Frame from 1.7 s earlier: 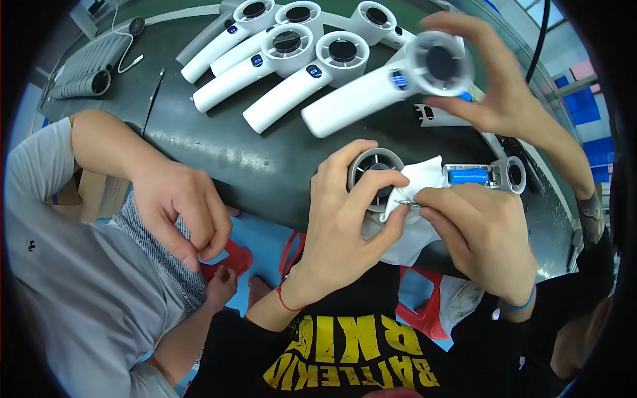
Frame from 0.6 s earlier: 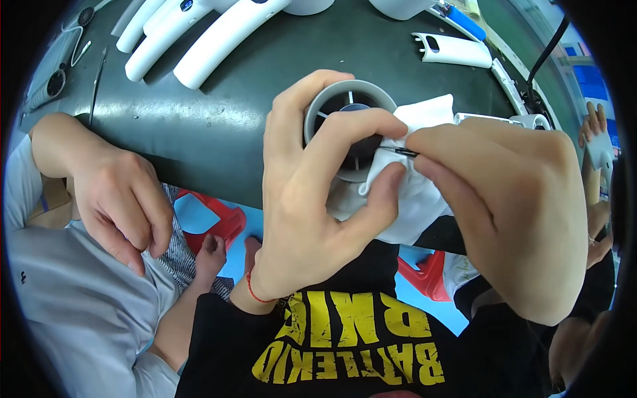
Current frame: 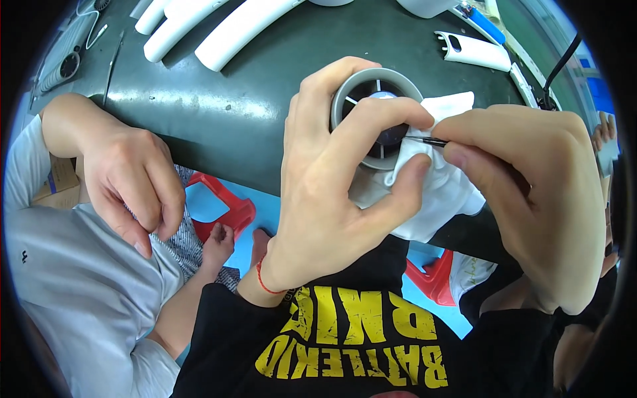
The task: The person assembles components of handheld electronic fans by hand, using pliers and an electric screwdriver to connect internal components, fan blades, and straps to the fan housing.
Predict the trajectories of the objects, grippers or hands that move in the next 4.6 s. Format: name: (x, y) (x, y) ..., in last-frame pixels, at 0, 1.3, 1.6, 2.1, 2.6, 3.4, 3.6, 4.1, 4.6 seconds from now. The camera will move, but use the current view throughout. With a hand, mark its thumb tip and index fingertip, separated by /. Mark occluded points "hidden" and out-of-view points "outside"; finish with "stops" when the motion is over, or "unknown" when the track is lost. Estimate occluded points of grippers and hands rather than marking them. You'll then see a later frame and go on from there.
gray fan with cloth-wrapped handle: (378, 117) (383, 114) (382, 115) (384, 116) (371, 127) (383, 131) (378, 123) (382, 111) (395, 94)
black tweezers: (432, 141) (423, 133) (424, 131) (470, 131) (393, 118) (401, 112) (395, 118) (419, 64) hidden
left hand: (397, 157)/(406, 116) (392, 143)/(355, 59) (401, 144)/(352, 63) (408, 145)/(357, 59) (418, 158)/(349, 61) (418, 150)/(367, 56) (415, 143)/(371, 57) (408, 140)/(358, 54) (378, 135)/(349, 128)
right hand: (457, 150)/(451, 139) (452, 155)/(452, 141) (447, 153)/(446, 138) (437, 154)/(447, 105) (419, 138)/(384, 101) (414, 127)/(376, 76) (409, 135)/(380, 78) (456, 93)/(419, 93) (507, 141)/(453, 136)

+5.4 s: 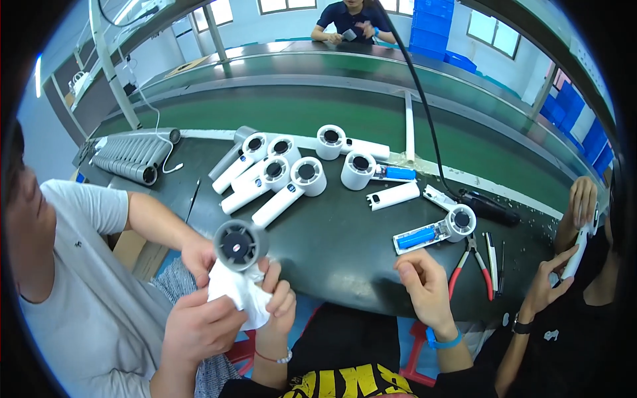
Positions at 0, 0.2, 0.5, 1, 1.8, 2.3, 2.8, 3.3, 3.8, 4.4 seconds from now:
black tweezers: hidden hidden hidden (400, 278) (405, 274) (400, 264) (412, 277) stops
white fan with blue battery: (436, 232) (436, 232) (436, 232) (436, 232) (436, 232) (436, 232) (443, 227) (336, 223) (320, 201) (341, 213)
white handle cover: (393, 196) (393, 196) (393, 196) (393, 196) (393, 196) (393, 196) (393, 196) (393, 201) (397, 206) (373, 224)
left hand: (239, 271)/(261, 276) (238, 276)/(254, 281) (335, 282)/(338, 290) (366, 285)/(367, 287) (373, 294)/(376, 290) (371, 288)/(373, 285) (426, 245)/(421, 224) (328, 237)/(349, 229) (322, 214)/(323, 186) (362, 235)/(347, 198)
right hand: (402, 264)/(396, 265) (412, 268)/(406, 273) (403, 278)/(400, 279) (390, 283)/(393, 274) (401, 282)/(405, 276) (398, 282)/(400, 269) (438, 252)/(437, 231) (411, 208)/(405, 196) (397, 223)/(393, 193) (377, 236)/(368, 205)

